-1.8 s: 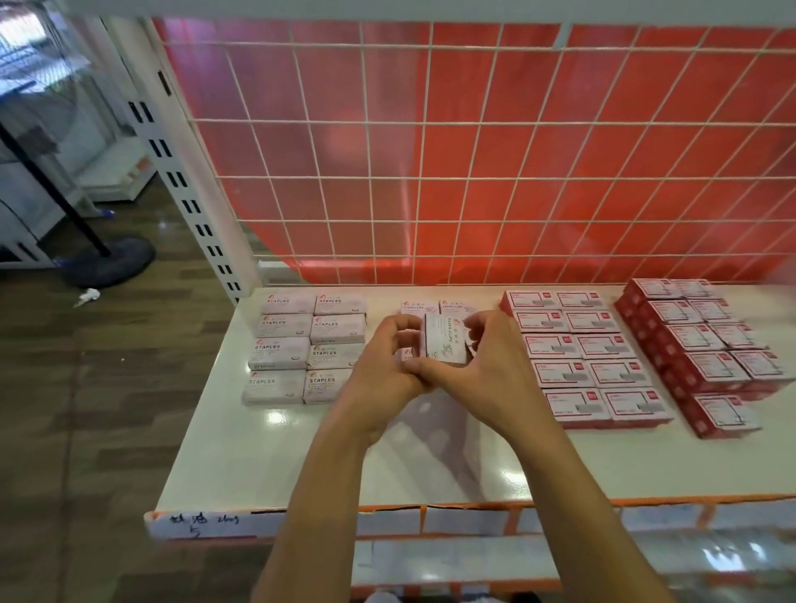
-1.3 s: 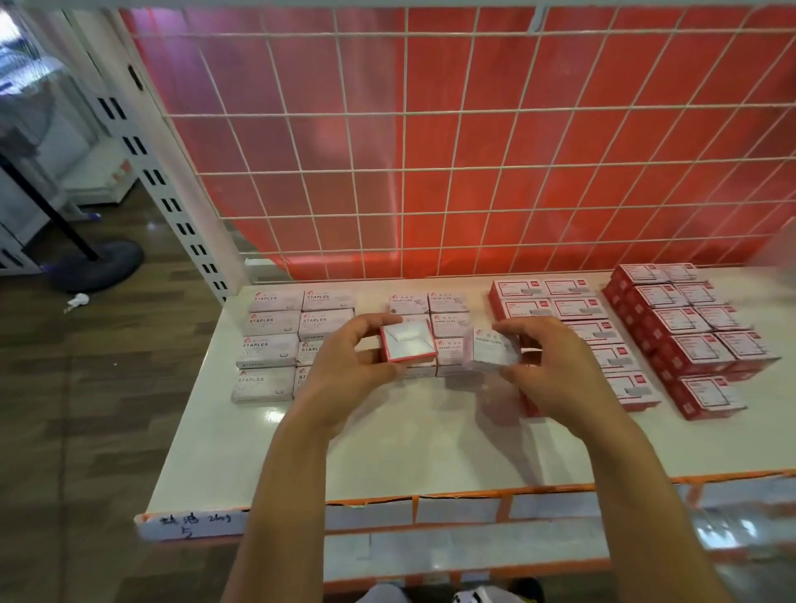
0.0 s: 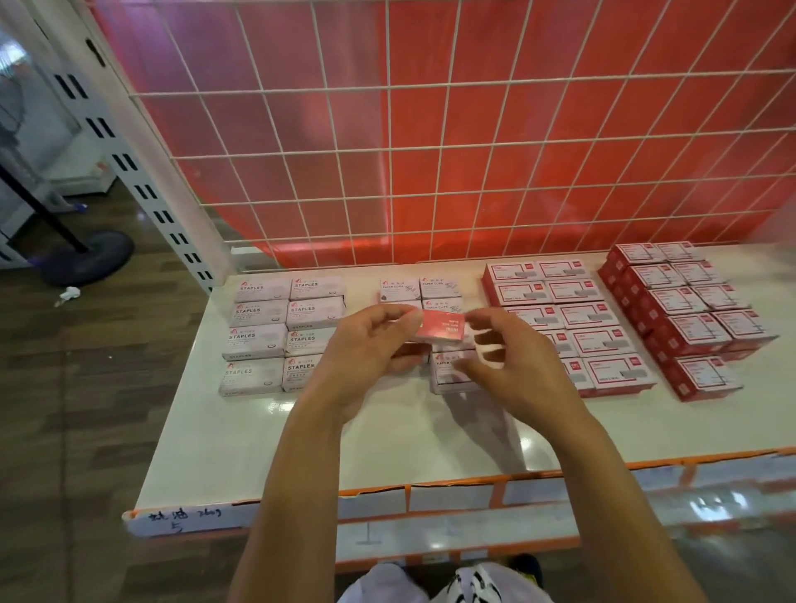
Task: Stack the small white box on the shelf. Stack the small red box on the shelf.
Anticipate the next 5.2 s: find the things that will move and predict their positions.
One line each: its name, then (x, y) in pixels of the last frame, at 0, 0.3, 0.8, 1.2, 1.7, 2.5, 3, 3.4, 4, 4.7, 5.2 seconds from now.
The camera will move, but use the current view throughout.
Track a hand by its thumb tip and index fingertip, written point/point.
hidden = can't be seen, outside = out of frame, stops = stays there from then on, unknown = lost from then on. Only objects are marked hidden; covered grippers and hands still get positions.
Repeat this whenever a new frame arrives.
small red box: (439, 327) (467, 326) (561, 309) (634, 318) (733, 360) (752, 371) (749, 371) (756, 372) stops
left hand: (419, 316)/(425, 314) (431, 286)/(458, 327) (544, 304)/(536, 302) (667, 332)/(638, 301) (759, 382)/(739, 328) (728, 376)/(699, 316) (734, 379)/(696, 316) (779, 379)/(763, 317) outside outside outside
right hand: (454, 356)/(460, 308) (485, 336)/(479, 299) (566, 329)/(573, 302) (629, 361)/(651, 337) (736, 379)/(727, 321) (768, 389)/(757, 347) (758, 384)/(764, 343) outside/(795, 346) outside outside outside

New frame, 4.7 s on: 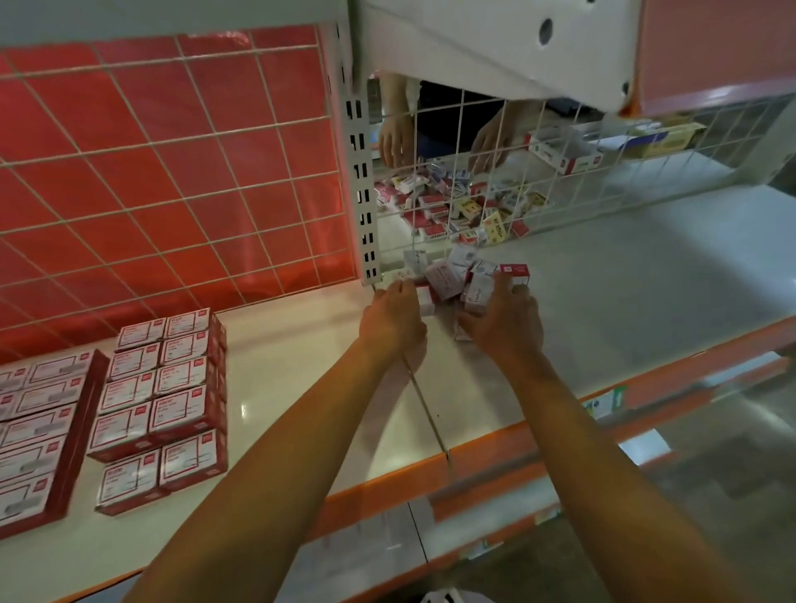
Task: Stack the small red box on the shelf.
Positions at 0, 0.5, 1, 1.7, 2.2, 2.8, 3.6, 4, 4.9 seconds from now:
small red box: (423, 301) (419, 305) (394, 327) (257, 386) (5, 530) outside outside (88, 487) (96, 479)
white staples box: hidden (466, 300) (447, 316) (331, 366) (149, 467) outside (119, 482) (190, 430) (149, 435)
left hand: (419, 324)/(409, 288) (416, 318)/(409, 303) (377, 309)/(389, 307) (263, 415)/(257, 365) (26, 555)/(13, 495) outside (1, 546)/(5, 494) (95, 505)/(87, 455) (109, 491)/(81, 444)
right hand: (458, 313)/(497, 278) (461, 317)/(468, 272) (458, 323)/(460, 291) (339, 389)/(324, 344) (151, 501)/(124, 450) outside (123, 512)/(89, 461) (191, 458)/(179, 406) (147, 460)/(134, 408)

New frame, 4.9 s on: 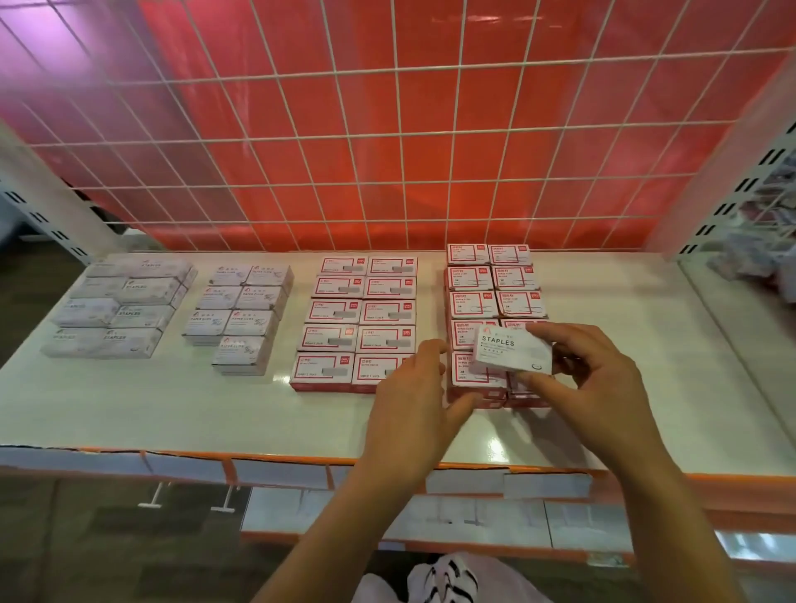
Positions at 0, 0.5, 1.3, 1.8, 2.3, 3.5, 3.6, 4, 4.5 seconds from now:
white staples box: (512, 351) (391, 355) (137, 351) (112, 348) (139, 315) stops
left hand: (484, 388)/(452, 339) (370, 376)/(366, 319) (100, 380)/(103, 337) (71, 369)/(72, 332) (65, 350)/(61, 321) (161, 347)/(161, 317) (186, 353)/(190, 319) (364, 402)/(374, 359) (640, 481)/(657, 427)
right hand: (518, 373)/(528, 323) (399, 380)/(398, 324) (154, 371)/(141, 327) (117, 361)/(125, 323) (142, 324)/(150, 296) (189, 337)/(199, 316) (214, 348)/(227, 323) (390, 416)/(407, 376) (676, 498)/(692, 450)

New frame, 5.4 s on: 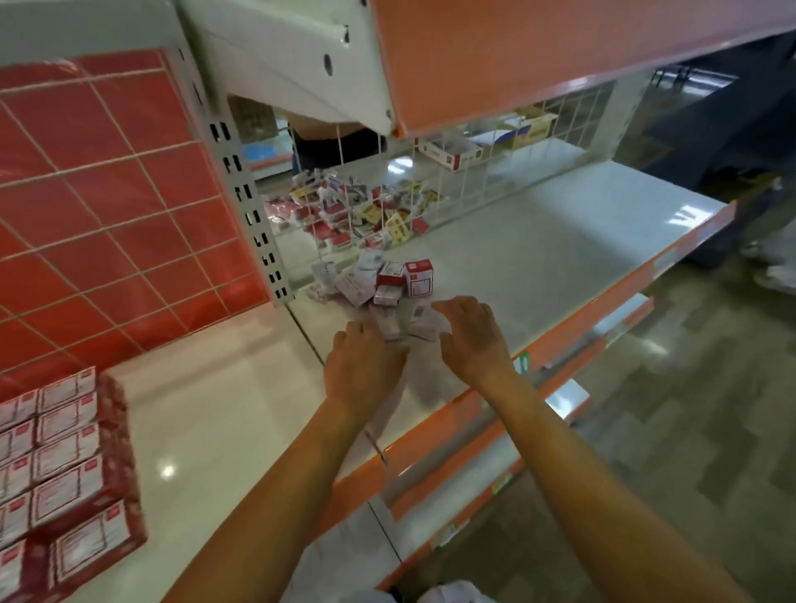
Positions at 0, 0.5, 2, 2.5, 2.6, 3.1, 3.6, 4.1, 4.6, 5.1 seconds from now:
white staples box: (387, 323) (384, 319) (80, 596) outside outside outside outside outside outside outside
small white box: (424, 322) (422, 316) outside outside outside outside outside hidden hidden hidden
left hand: (403, 341)/(372, 332) (398, 320)/(369, 320) outside/(43, 590) outside outside outside outside outside outside outside
right hand: (447, 333)/(434, 303) (417, 328)/(422, 309) outside/(145, 552) outside outside outside outside outside outside outside

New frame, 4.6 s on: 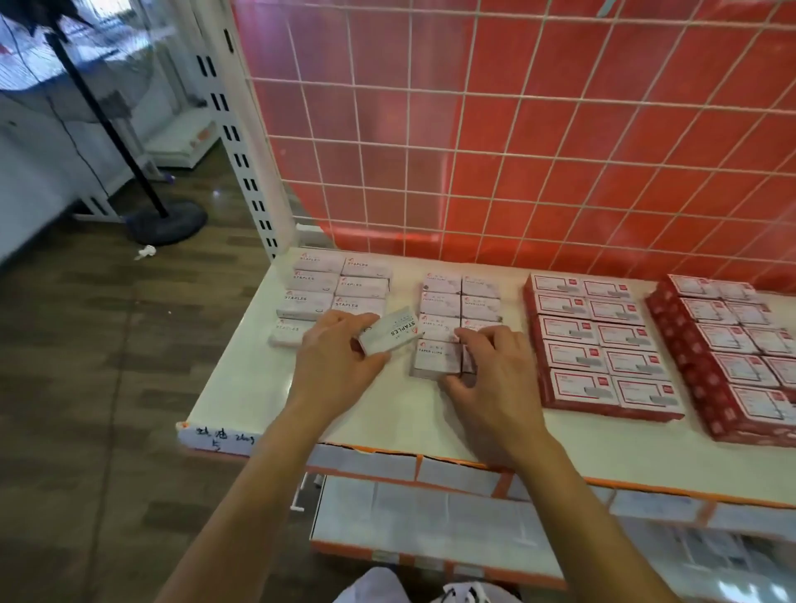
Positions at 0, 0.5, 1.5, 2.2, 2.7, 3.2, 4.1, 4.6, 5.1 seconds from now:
white staples box: (388, 331) (404, 335) (379, 329) (367, 354) (352, 339) stops
left hand: (385, 351)/(378, 314) (394, 354)/(390, 312) (365, 358)/(359, 324) (348, 357)/(359, 317) (336, 348)/(328, 320) (336, 346)/(328, 315) (345, 348)/(328, 315) (497, 378)/(499, 340) outside
right hand: (444, 369)/(456, 329) (443, 362)/(456, 318) (402, 329)/(403, 306) (373, 334)/(367, 332) (366, 355)/(365, 332) (369, 344)/(372, 329) (376, 344)/(380, 320) (518, 394)/(529, 357) outside

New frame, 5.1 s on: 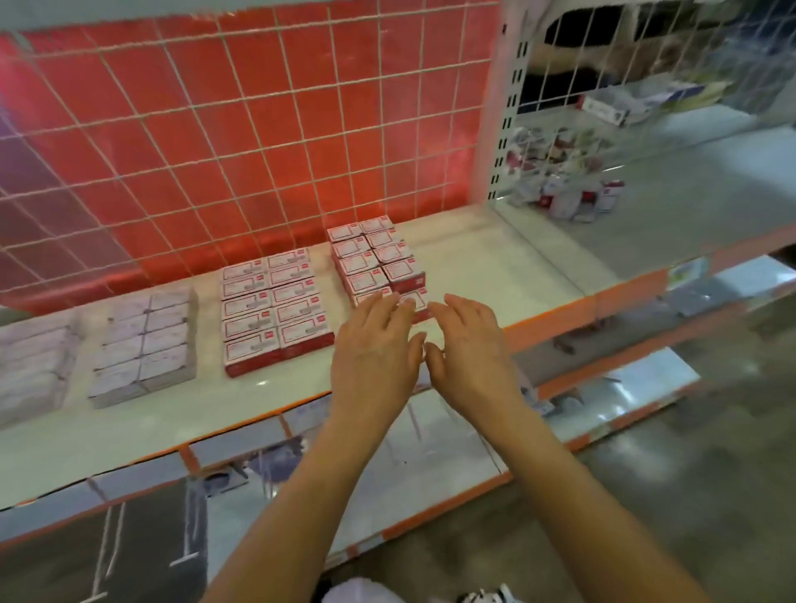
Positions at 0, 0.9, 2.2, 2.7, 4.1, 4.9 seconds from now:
small white box: hidden (593, 187) (585, 184) (568, 216) (399, 347) (371, 303)
small red box: (609, 195) (609, 195) (614, 194) (602, 219) (441, 309) (415, 295)
left hand: (414, 340)/(406, 309) (596, 246)/(591, 217) (564, 199)/(572, 178) (560, 231)/(549, 209) (400, 367)/(373, 330) (373, 325)/(344, 295)
right hand: (432, 353)/(436, 312) (604, 253)/(600, 236) (628, 197)/(613, 180) (603, 227)/(604, 203) (447, 323)/(441, 286) (421, 304)/(422, 274)

